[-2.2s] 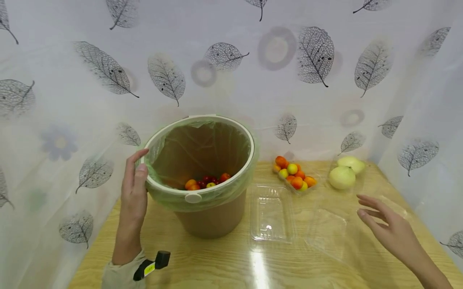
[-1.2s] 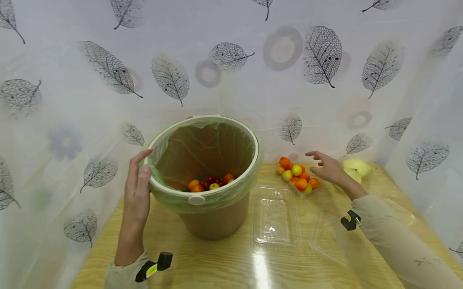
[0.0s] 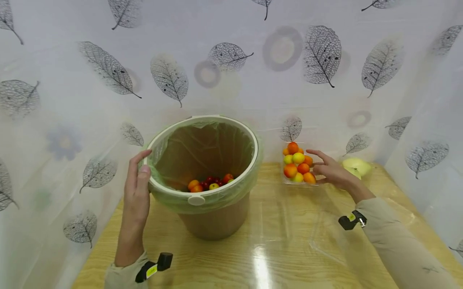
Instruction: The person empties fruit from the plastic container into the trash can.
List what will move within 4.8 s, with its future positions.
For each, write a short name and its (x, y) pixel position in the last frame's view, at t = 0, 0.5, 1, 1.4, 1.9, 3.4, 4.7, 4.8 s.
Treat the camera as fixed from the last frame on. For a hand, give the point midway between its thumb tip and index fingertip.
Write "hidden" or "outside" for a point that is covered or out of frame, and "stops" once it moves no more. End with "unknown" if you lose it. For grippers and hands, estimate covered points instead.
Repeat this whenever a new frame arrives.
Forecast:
clear plastic container: (300, 166) (303, 162) (301, 145) (297, 125) (279, 106) (252, 102) (241, 103) (243, 103)
bunch of small orange and yellow fruits: (298, 164) (302, 160) (299, 142) (295, 121) (277, 105) (250, 100) (210, 182) (210, 182)
right hand: (310, 161) (318, 154) (320, 136) (321, 116) (302, 103) (258, 112) (250, 119) (254, 116)

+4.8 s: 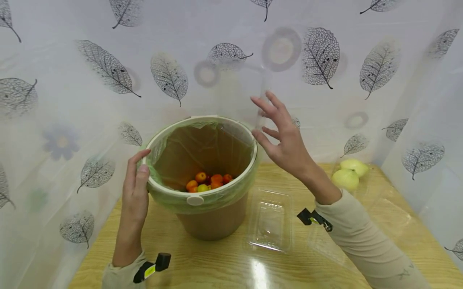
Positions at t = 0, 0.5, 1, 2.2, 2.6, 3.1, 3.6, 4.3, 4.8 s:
clear plastic container: (242, 103) (298, 107) (305, 140) (282, 179) stops
clear plastic container: (349, 177) (349, 177) (349, 177) (349, 177) (349, 177) (351, 176) (346, 178) (340, 178) (335, 179)
pair of pale yellow melons: (349, 174) (349, 174) (349, 174) (349, 174) (349, 174) (352, 172) (348, 174) (339, 175) (335, 175)
right hand: (253, 116) (313, 107) (317, 140) (314, 163) (359, 158) (367, 172) (359, 179) (352, 180) (352, 176)

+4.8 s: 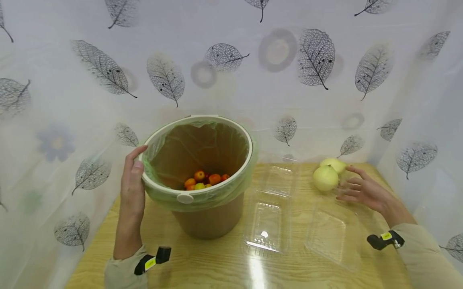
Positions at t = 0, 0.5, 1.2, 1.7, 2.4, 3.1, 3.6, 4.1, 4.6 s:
clear plastic container: (330, 177) (339, 169) (333, 143) (321, 126) (286, 103) (259, 96) (250, 97) (248, 101) (247, 101)
pair of pale yellow melons: (329, 173) (337, 163) (330, 138) (314, 120) (275, 99) (252, 98) (245, 98) (227, 132) (197, 181)
right hand: (348, 175) (359, 167) (355, 142) (342, 122) (297, 101) (266, 102) (254, 106) (249, 112) (251, 112)

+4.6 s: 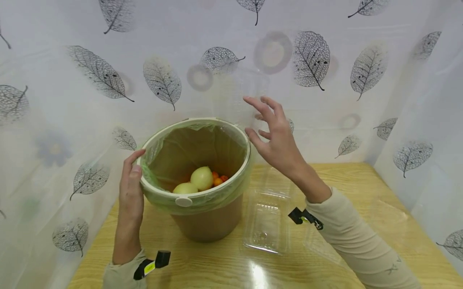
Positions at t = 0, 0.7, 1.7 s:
clear plastic container: (241, 104) (320, 132) (340, 185)
right hand: (247, 114) (327, 135) (350, 173)

